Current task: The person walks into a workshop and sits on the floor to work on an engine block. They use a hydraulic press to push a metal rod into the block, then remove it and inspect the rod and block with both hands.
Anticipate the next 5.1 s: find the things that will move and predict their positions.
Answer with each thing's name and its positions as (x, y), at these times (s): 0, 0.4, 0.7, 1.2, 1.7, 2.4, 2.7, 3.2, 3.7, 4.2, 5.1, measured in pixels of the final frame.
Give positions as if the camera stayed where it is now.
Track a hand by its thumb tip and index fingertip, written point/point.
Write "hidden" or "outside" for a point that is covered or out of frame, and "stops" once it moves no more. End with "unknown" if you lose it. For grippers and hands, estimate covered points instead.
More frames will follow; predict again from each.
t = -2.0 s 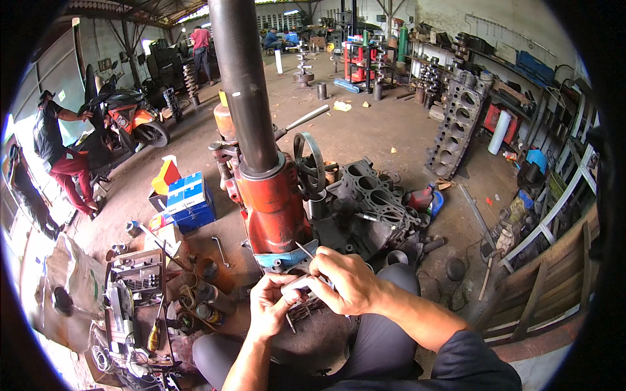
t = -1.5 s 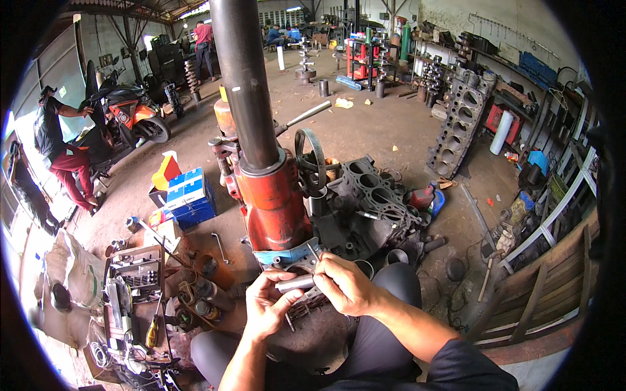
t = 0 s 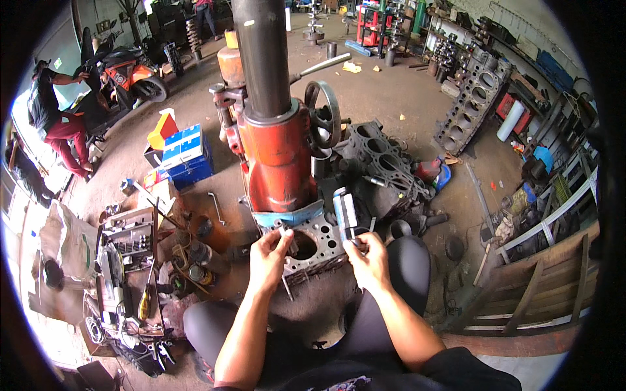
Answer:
blue-framed micrometer: (347, 227) (341, 251) (315, 268) (316, 267) (315, 270) (263, 266) (248, 263) (245, 268) stops
steel cylindrical cutter holder: (288, 238) (295, 241) (303, 245) (310, 239) (309, 240) (240, 222) (221, 218) (216, 224) stops
thin metal hex key: (372, 227) hidden hidden hidden hidden hidden hidden (304, 294) (290, 291) (276, 287) hidden
left hand: (291, 233)/(292, 234) (296, 238)/(296, 231) (311, 248)/(301, 244) (319, 251)/(304, 246) (318, 248)/(303, 244) (218, 221)/(246, 201) (197, 220)/(225, 199) (190, 224)/(219, 196) (191, 226)/(217, 199) stops
right hand: (345, 244)/(354, 243) (320, 263)/(327, 269) (300, 279)/(305, 279) (302, 277)/(307, 276) (302, 279)/(305, 278) (351, 336)/(342, 330) (415, 242)/(406, 233) (316, 313)/(300, 312) (269, 312)/(263, 312) (277, 311)/(272, 313) (287, 295)/(274, 317)

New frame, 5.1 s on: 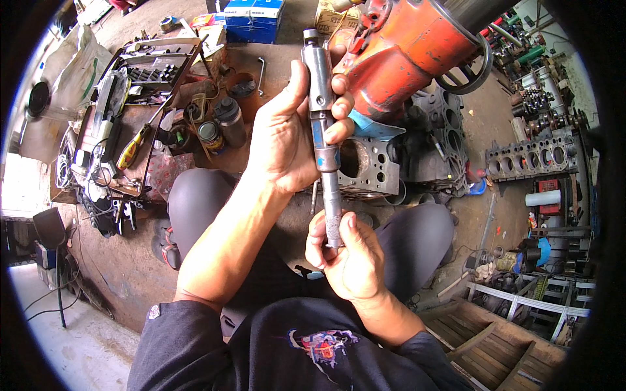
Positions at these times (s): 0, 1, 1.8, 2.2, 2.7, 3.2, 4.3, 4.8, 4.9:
blue-framed micrometer: (326, 154) (335, 153) (330, 125) (329, 119) (331, 119) (331, 117) (330, 118) (335, 122) (336, 122)
steel cylindrical cutter holder: (318, 78) (326, 89) (349, 124) (349, 118) (349, 118) (349, 117) (349, 118) (353, 122) (354, 122)
thin metal hex key: hidden (417, 150) (387, 128) (389, 124) (386, 123) (386, 124) (384, 127) stops
left hand: (282, 60)/(338, 50) (299, 72)/(332, 59) (354, 127)/(329, 88) (353, 126)/(331, 88) (353, 126)/(330, 86) (355, 126)/(334, 88) (353, 127)/(334, 90) (357, 131)/(341, 96) (358, 131)/(341, 97)
right hand: (353, 216)/(317, 234) (385, 173)/(381, 166) (344, 152)/(354, 150) (344, 150)/(353, 148) (341, 151)/(352, 148) (344, 153)/(353, 148) (345, 154)/(353, 147) (346, 155)/(353, 150) (346, 156)/(354, 152)

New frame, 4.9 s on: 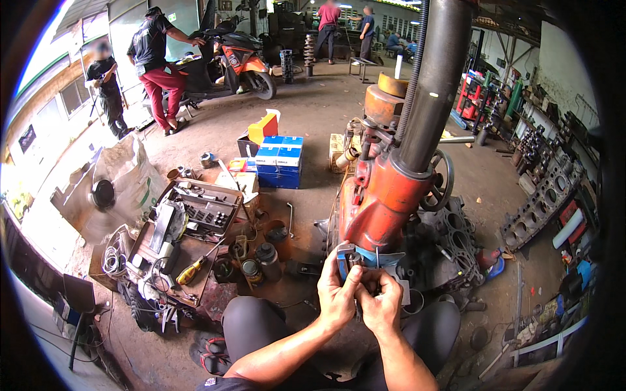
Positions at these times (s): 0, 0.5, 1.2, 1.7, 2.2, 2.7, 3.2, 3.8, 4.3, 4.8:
blue-framed micrometer: (343, 263) (342, 263) (339, 283) (344, 270) (356, 283) (367, 295) (365, 292) (325, 281) stops
steel cylindrical cutter holder: (355, 261) (355, 262) (340, 258) (355, 268) (370, 280) (383, 292) (381, 289) (313, 244) stops
thin metal hex key: (378, 259) (377, 260) (360, 284) (360, 295) (368, 305) (383, 317) (382, 317) (353, 303) (356, 302) hidden
left hand: (358, 267)/(345, 245) (357, 266)/(344, 243) (335, 257)/(342, 229) (352, 274)/(359, 240) (370, 304)/(373, 260) (376, 314)/(387, 272) (375, 311)/(385, 268) (294, 236)/(318, 218) (295, 232)/(318, 216) (288, 229)/(316, 215)
right hand: (354, 284)/(360, 280) (354, 285)/(360, 280) (364, 291)/(357, 281) (366, 306)/(360, 299) (367, 316)/(365, 305) (379, 321)/(371, 315) (382, 319)/(371, 314) (341, 324)/(339, 328) (342, 323)/(350, 323) (347, 324)/(340, 325)

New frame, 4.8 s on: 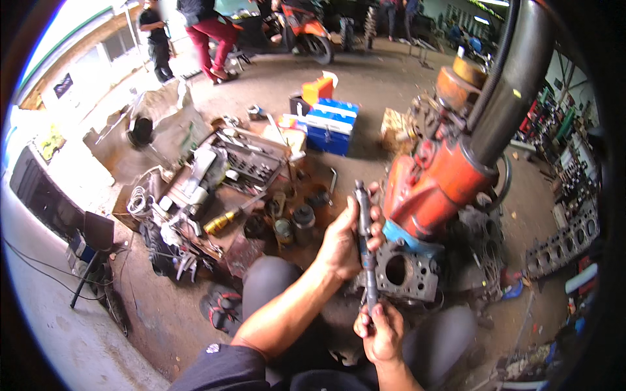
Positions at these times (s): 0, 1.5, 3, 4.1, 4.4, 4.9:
blue-framed micrometer: (368, 256) (375, 263) (384, 274) (384, 238) (384, 235) (391, 238)
steel cylindrical cutter holder: (363, 211) (380, 228) (392, 242) (395, 240) (397, 238) (402, 239)
left hand: (343, 194)/(374, 186) (371, 214)/(389, 196) (389, 229)/(402, 213) (396, 240)/(396, 213) (397, 240)/(397, 213) (400, 242)/(406, 217)
right hand: (377, 308)/(369, 308) (406, 287)/(402, 275) (407, 283)/(407, 269) (387, 267)/(392, 264) (387, 268)/(392, 267) (407, 282)/(407, 274)

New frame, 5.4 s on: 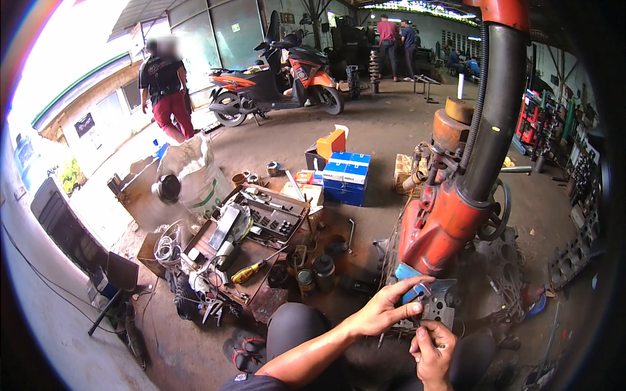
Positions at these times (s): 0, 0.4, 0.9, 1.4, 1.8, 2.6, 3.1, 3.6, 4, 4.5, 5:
blue-framed micrometer: (413, 294) (417, 308) (422, 309) (396, 301) (385, 301) (381, 301) (395, 278) (411, 294) (401, 287) (403, 293) (404, 296)
steel cylindrical cutter holder: (424, 291) (431, 307) (435, 308) (393, 268) (380, 262) (375, 261) (408, 274) (425, 289) (411, 282) (414, 290) (416, 293)
thin metal hex key: (419, 323) hidden hidden hidden hidden (374, 331) (407, 313) (420, 321) hidden hidden hidden
left hand: (421, 309)/(431, 279) (423, 324)/(436, 290) (427, 323)/(439, 289) (381, 260)/(397, 242) (365, 249)/(388, 238) (357, 247)/(386, 238) (403, 279)/(412, 255) (421, 306)/(430, 274) (414, 286)/(410, 263) (417, 294)/(409, 269) (417, 297)/(411, 272)
right hand: (418, 331)/(417, 328) (422, 335)/(417, 330) (430, 332)/(426, 329) (401, 333)/(400, 328) (394, 339)/(388, 342) (394, 338)/(375, 350) (419, 322)/(414, 315) (424, 324)/(421, 320) (425, 313)/(425, 306) (409, 317)/(414, 311) (410, 319)/(415, 307)

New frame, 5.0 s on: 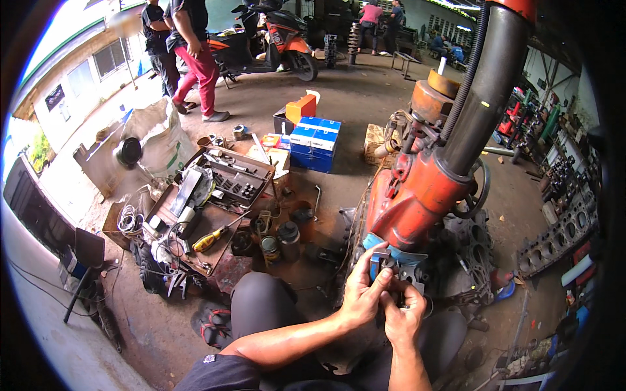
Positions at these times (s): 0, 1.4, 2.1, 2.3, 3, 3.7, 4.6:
blue-framed micrometer: (375, 269) (375, 264) (386, 310) (370, 279) (346, 280) (334, 268) (342, 269)
steel cylindrical cutter holder: (387, 266) (386, 264) (400, 311) (382, 275) (334, 237) (320, 223) (331, 223)
thin metal hex key: hidden (384, 296) (388, 308) (389, 311) (369, 303) (353, 295) hidden
left hand: (389, 270)/(382, 243) (387, 276)/(393, 243) (394, 333)/(413, 287) (380, 288)/(388, 244) (312, 217)/(342, 206) (298, 213)/(324, 193) (311, 209)/(340, 192)
right hand: (381, 294)/(386, 281) (388, 309)/(384, 301) (397, 330)/(390, 320) (396, 324)/(390, 313) (364, 324)/(352, 328) (354, 313)/(342, 320) (367, 310)/(348, 319)

